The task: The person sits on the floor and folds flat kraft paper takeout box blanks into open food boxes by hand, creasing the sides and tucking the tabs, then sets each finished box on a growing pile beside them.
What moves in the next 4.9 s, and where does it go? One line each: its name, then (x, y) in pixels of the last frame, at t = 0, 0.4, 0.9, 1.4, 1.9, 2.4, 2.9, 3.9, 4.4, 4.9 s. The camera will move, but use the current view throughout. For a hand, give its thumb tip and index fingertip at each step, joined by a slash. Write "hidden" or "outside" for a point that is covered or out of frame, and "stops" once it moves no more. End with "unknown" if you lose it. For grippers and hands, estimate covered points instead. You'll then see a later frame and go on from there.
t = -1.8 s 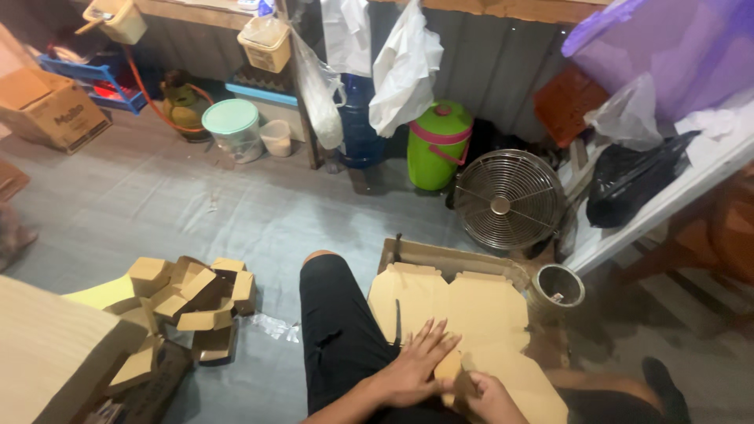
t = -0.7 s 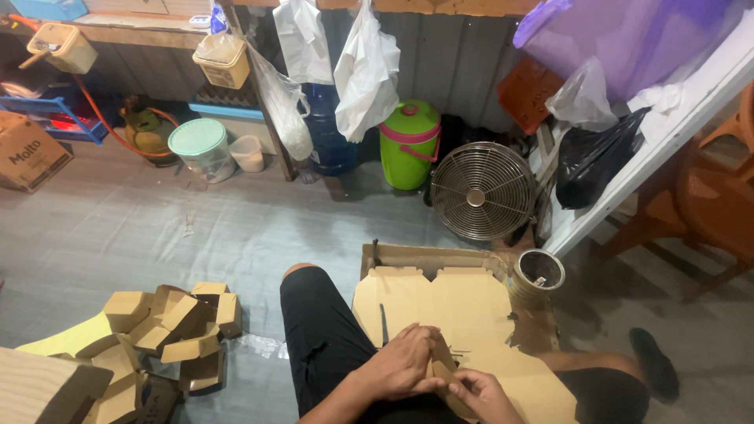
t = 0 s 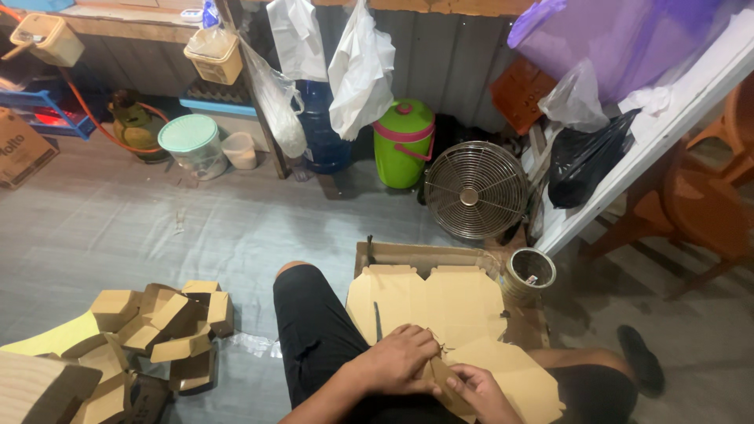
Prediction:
kraft paper takeout box: (495, 379) (498, 376) (501, 375) (504, 372) (473, 393) (479, 329) (491, 339) (486, 333) (477, 328) (465, 329)
left hand: (436, 388)/(430, 356) (445, 401)/(444, 378) (444, 404)/(448, 388) (451, 396)/(448, 381) (456, 373)/(475, 337) (456, 366)/(450, 357) (459, 354)/(450, 348) (458, 353)/(451, 349) (454, 357)/(449, 347) (453, 371)/(436, 298)
right hand: (449, 378)/(439, 375) (441, 395)/(440, 390) (445, 397)/(439, 386) (460, 389)/(448, 387) (455, 378)/(449, 361) (480, 356)/(480, 334) (479, 364)/(483, 340) (471, 363)/(469, 343) (469, 364)/(464, 346) (463, 365)/(463, 340)

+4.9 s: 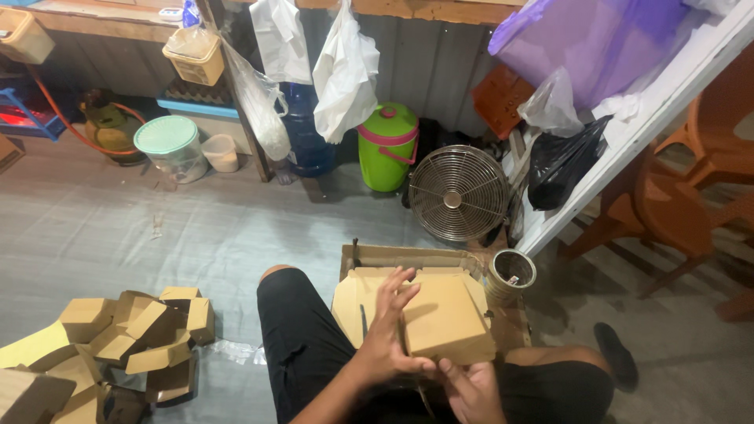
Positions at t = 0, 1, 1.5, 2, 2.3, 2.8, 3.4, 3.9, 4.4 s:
kraft paper takeout box: (448, 323) (450, 339) (452, 354) (451, 347) (445, 344) (490, 322) (374, 313) (494, 328) (443, 329)
left hand: (436, 363)/(420, 292) (438, 370)/(440, 315) (433, 370)/(438, 322) (433, 357)/(431, 314) (421, 343)/(425, 296) (454, 371)/(445, 328) (406, 315)/(410, 308) (440, 351)/(447, 328) (423, 329)/(431, 324)
right hand: (446, 359)/(446, 335) (446, 362)/(443, 345) (463, 359)/(448, 336) (451, 370)/(448, 344) (431, 385)/(428, 355) (466, 335)/(461, 323) (471, 358)/(489, 317) (467, 348)/(464, 335) (477, 342)/(453, 340)

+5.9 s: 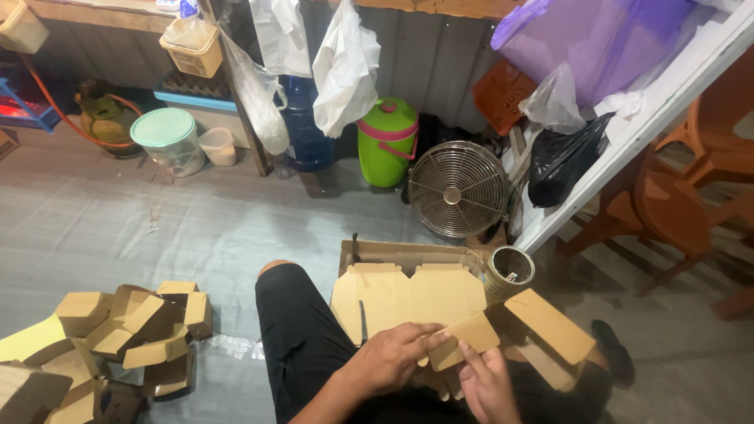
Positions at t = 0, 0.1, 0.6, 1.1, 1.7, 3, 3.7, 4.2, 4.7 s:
kraft paper takeout box: (512, 342) (513, 339) (482, 312) (484, 317) (481, 316) (493, 323) (479, 319) (472, 313) (458, 312)
left hand: (419, 357)/(447, 330) (414, 358)/(446, 330) (438, 360)/(430, 346) (432, 342)/(422, 335) (431, 347)/(423, 342) (440, 345)/(433, 338) (443, 347)/(425, 298) (433, 342)/(433, 311) (419, 387)/(428, 328)
right hand: (468, 343)/(463, 325) (469, 344)/(464, 325) (462, 346)/(458, 330) (455, 344)/(448, 327) (453, 345)/(449, 328) (458, 345)/(450, 333) (456, 348)/(447, 334) (452, 348)/(439, 329) (446, 354)/(433, 339)

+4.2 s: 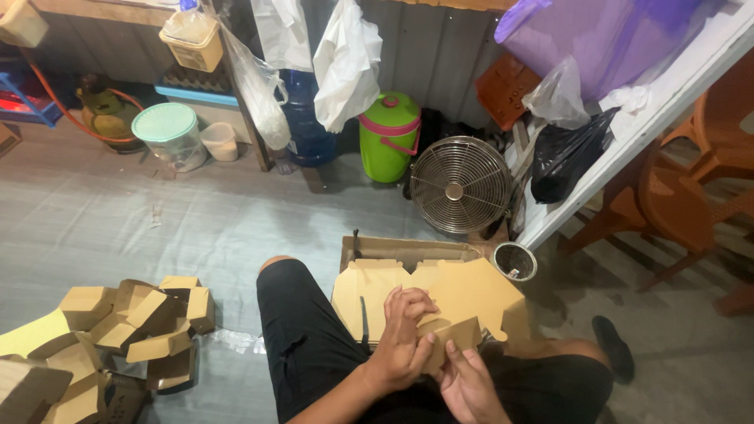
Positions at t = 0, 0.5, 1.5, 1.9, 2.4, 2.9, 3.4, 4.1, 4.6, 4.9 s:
kraft paper takeout box: (474, 310) (460, 309) (436, 358) (440, 361) (442, 357) (445, 357) (450, 357) (444, 357) (447, 366) (446, 364)
left hand: (434, 338)/(434, 308) (420, 383)/(430, 324) (413, 383)/(427, 367) (415, 386)/(423, 375) (416, 380)/(423, 369) (417, 379)/(422, 369) (424, 382)/(426, 373) (431, 391)/(427, 308) (428, 391)/(434, 331) (428, 389)/(429, 327)
right hand: (453, 344)/(440, 326) (447, 350)/(434, 335) (437, 377)/(431, 382) (434, 371)/(430, 383) (436, 369)/(433, 379) (439, 367)/(428, 374) (440, 370)/(426, 373) (438, 376)/(428, 383) (438, 382)/(429, 376) (436, 381)/(427, 374)

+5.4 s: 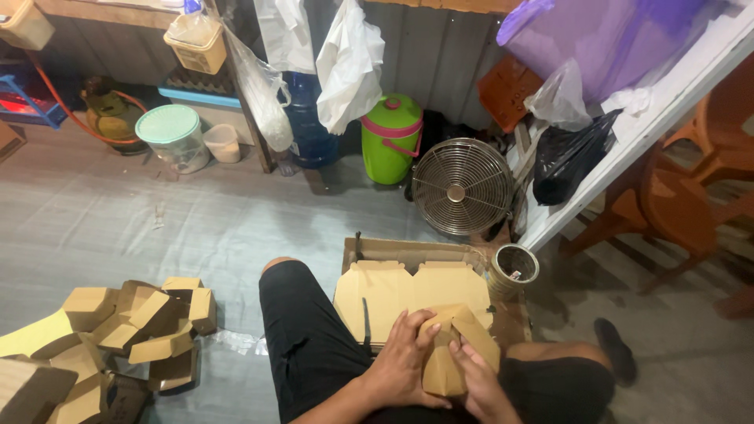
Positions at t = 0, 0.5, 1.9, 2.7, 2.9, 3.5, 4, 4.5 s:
kraft paper takeout box: (457, 349) (455, 348) (424, 363) (436, 370) (433, 373) (434, 374) (431, 374) (444, 377)
left hand: (447, 409)/(438, 321) (444, 390)/(436, 300) (410, 361)/(419, 304) (400, 364)/(409, 340) (400, 365)/(402, 335) (400, 371)/(390, 344) (401, 369)/(393, 342) (409, 378)/(408, 362)
right hand: (459, 343)/(446, 330) (470, 332)/(453, 319) (421, 359)/(414, 354) (416, 366)/(416, 366) (416, 365)/(414, 367) (416, 365)/(414, 368) (420, 361)/(415, 363) (412, 375)/(414, 379)

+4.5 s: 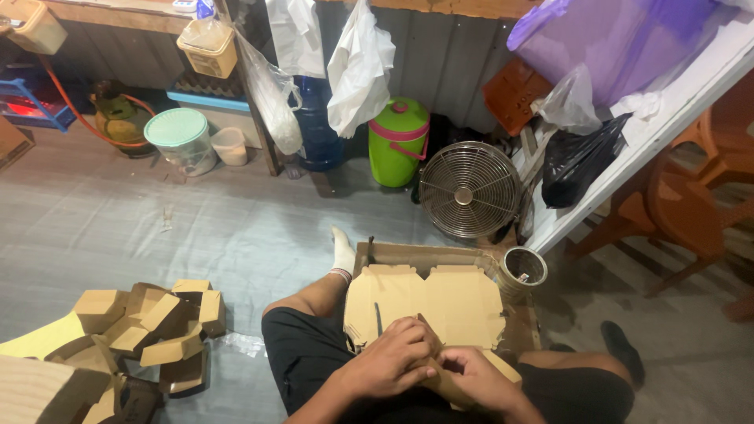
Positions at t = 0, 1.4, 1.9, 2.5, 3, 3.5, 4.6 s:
kraft paper takeout box: (465, 377) (470, 385) (467, 394) (468, 393) (454, 354) (460, 311) (460, 316)
left hand: (433, 377)/(430, 362) (428, 405)/(432, 385) (442, 400)/(443, 381) (441, 389)/(439, 375) (447, 349)/(450, 306) (443, 365)/(438, 350) (431, 339)/(427, 334)
right hand: (431, 375)/(433, 379) (435, 400)/(447, 399) (445, 396)/(447, 396) (453, 385)/(445, 388) (459, 345)/(452, 333) (472, 337)/(467, 322) (449, 352)/(440, 337)

